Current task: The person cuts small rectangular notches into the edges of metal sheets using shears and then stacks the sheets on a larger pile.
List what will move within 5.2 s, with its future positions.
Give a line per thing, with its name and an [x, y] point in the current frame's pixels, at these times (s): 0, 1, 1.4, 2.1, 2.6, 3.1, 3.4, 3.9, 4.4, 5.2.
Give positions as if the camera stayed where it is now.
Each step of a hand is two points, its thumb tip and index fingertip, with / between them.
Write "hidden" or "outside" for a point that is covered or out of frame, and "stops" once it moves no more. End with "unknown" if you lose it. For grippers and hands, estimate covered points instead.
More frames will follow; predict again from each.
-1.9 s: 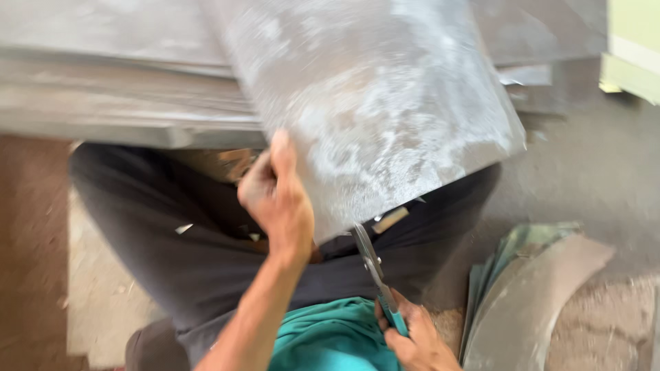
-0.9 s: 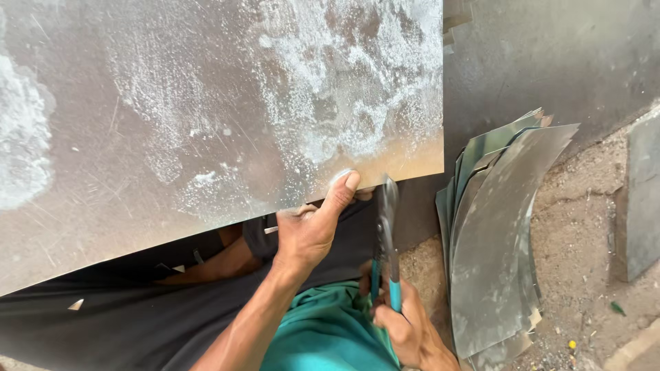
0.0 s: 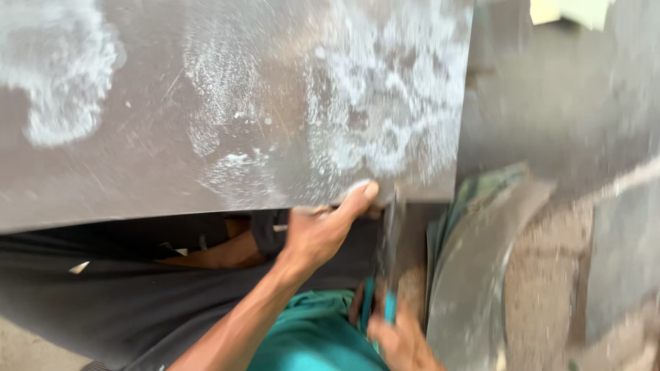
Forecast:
teal-handled metal shears: [385, 268] [281, 271] [303, 262] [275, 258] [348, 260] [341, 246] [339, 232] [341, 228] [344, 269] [332, 231]
curved metal sheet with white stains: [217, 98] [91, 102] [99, 93] [77, 95] [70, 64] [154, 57] [189, 66] [187, 76] [128, 72] [118, 84]
left hand: [369, 189]/[365, 182] [138, 272]/[149, 273] [147, 273]/[154, 276] [160, 277]/[168, 276] [99, 247]/[113, 183] [312, 174]/[305, 160] [332, 177]/[324, 167] [330, 176]/[325, 171] [299, 189]/[288, 175] [299, 179]/[302, 167]
right hand: [373, 315]/[371, 309] [325, 333]/[282, 276] [345, 309]/[337, 293] [312, 296]/[296, 268] [355, 303]/[345, 297] [330, 309]/[317, 254] [315, 298]/[319, 284] [320, 287]/[314, 276] [341, 327]/[334, 282] [328, 294]/[328, 286]

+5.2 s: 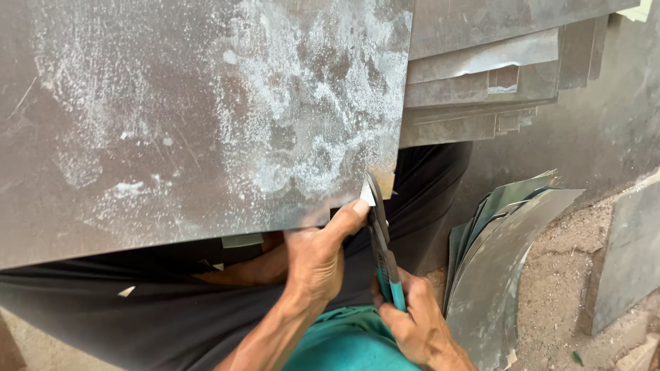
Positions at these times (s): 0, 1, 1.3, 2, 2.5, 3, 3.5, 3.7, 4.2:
teal-handled metal shears: [383, 245] [411, 251] [390, 241] [391, 233] [363, 227] [260, 245] [275, 252] [277, 244] [270, 242]
curved metal sheet with white stains: [191, 113] [140, 126] [119, 145] [45, 125] [148, 1] [97, 69] [96, 94] [88, 88] [87, 89]
left hand: [366, 203]/[363, 188] [308, 262]/[301, 244] [288, 258]/[250, 228] [103, 234]/[148, 244] outside/[4, 242] [123, 245]/[125, 223] [127, 272]/[96, 229] [126, 275]/[100, 229] [126, 275]/[95, 236]
right hand: [384, 308]/[381, 300] [462, 291]/[430, 251] [451, 279]/[411, 248] [446, 261]/[437, 253] [393, 271]/[386, 273] [301, 313]/[275, 291] [336, 303]/[299, 275] [337, 301]/[298, 263] [313, 285]/[302, 278]

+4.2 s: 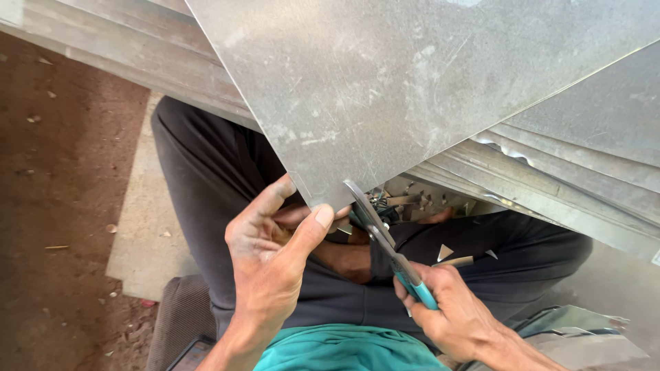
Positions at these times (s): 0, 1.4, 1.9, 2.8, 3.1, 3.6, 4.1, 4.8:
teal-handled metal shears: [389, 247] [444, 326] [433, 322] [449, 323] [442, 317] [443, 312] [429, 320] [369, 290]
curved metal sheet with white stains: [392, 67] [432, 137] [435, 140] [416, 101] [465, 127] [483, 142] [435, 119] [306, 115]
left hand: [323, 210]/[310, 170] [476, 268]/[471, 258] [480, 271]/[476, 261] [443, 236]/[427, 209] [504, 273]/[493, 259] [528, 275]/[519, 263] [477, 242]/[466, 224] [271, 289]/[242, 221]
right hand: [413, 306]/[402, 294] outside/[456, 307] outside/[427, 342] [451, 370]/[442, 346] outside/[448, 337] [462, 365]/[453, 348] outside/[428, 356] outside/[368, 345]

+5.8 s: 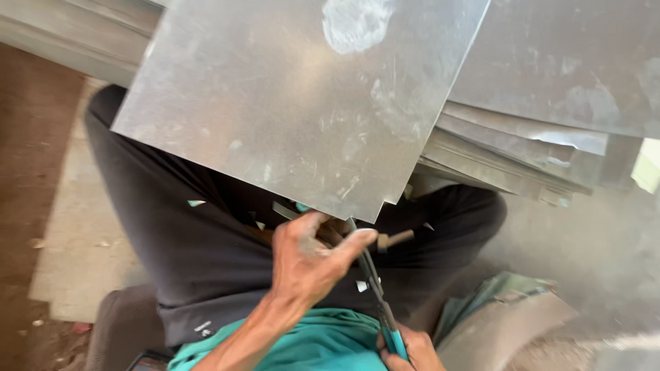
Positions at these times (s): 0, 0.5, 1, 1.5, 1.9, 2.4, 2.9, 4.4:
teal-handled metal shears: [377, 294] [381, 292] [364, 275] [368, 260] [360, 300] [331, 275] [331, 275] [369, 291]
curved metal sheet with white stains: [304, 82] [325, 70] [421, 80] [422, 69] [425, 47] [607, 208] outside outside
left hand: [365, 235]/[349, 228] [322, 233]/[304, 200] [312, 207]/[313, 190] [312, 211]/[272, 206] [329, 156]/[339, 130] [433, 203]/[432, 215] outside [211, 152]/[149, 138]
right hand: [391, 340]/[387, 326] [389, 341]/[382, 329] [393, 344]/[361, 300] [395, 312]/[385, 290] [388, 334]/[390, 320] outside/[565, 354] outside [386, 345]/[388, 334]

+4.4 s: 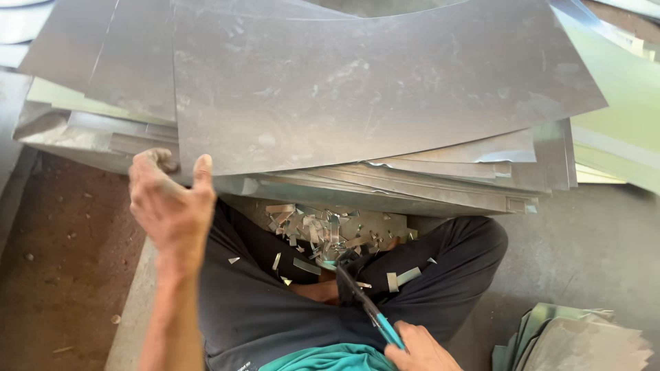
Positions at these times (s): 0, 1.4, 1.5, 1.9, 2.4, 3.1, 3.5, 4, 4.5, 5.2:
teal-handled metal shears: [369, 306] [354, 313] [354, 313] [354, 313] [354, 313] [354, 313] [354, 313] [332, 288] [333, 291] [281, 244]
curved metal sheet with dented edge: [464, 153] [373, 142] [361, 146] [335, 145] [475, 298] [329, 142] [328, 104] [321, 100] [307, 96] [288, 108]
plain curved gray metal sheet: [376, 88] [380, 62] [380, 62] [361, 72] [340, 12] [340, 12] [340, 12] [340, 12] [340, 12] hidden
left hand: [203, 153]/[167, 149] [309, 163]/[296, 137] [305, 163]/[290, 137] [263, 136]/[276, 139] [291, 312]/[278, 318] [265, 181]/[252, 181] [273, 133]/[260, 118] [213, 141]/[185, 124] [147, 181]/[147, 178] [207, 234]/[180, 243]
right hand: [390, 356]/[391, 344] [385, 170]/[385, 168] [390, 171]/[391, 172] [430, 201]/[454, 176] outside [408, 209]/[410, 204] [412, 173]/[415, 167] [341, 308]/[358, 285] [357, 324]/[349, 316] [327, 268]/[309, 254]

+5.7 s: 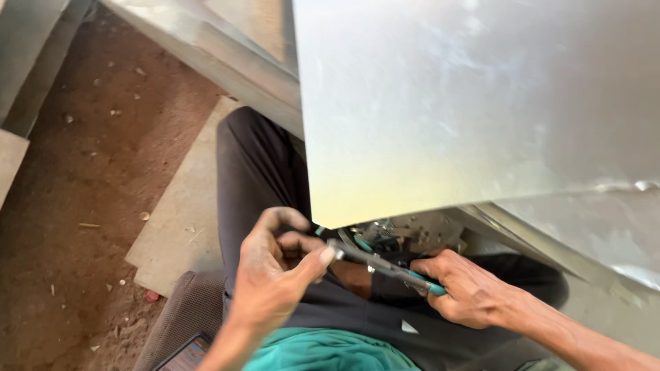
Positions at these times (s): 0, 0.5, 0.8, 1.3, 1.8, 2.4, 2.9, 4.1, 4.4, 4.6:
teal-handled metal shears: [385, 267] [434, 333] [455, 364] [462, 346] [449, 346] outside outside [424, 353] [430, 352] [429, 348]
curved metal sheet with dented edge: [485, 103] [482, 122] [489, 152] [542, 173] [558, 194] [508, 168] [503, 185] [484, 162] [489, 168] [485, 171]
left hand: [325, 252]/[301, 229] [322, 101]/[316, 140] [461, 248]/[462, 269] [451, 270]/[450, 260] [472, 279]/[468, 277] [528, 294]/[522, 311] [574, 325]/[562, 314] [406, 281]/[396, 275] [408, 282]/[399, 281] [403, 280]/[394, 281]
right hand: [432, 303]/[426, 295] outside outside outside/[431, 370] outside outside outside outside outside/[419, 357] outside

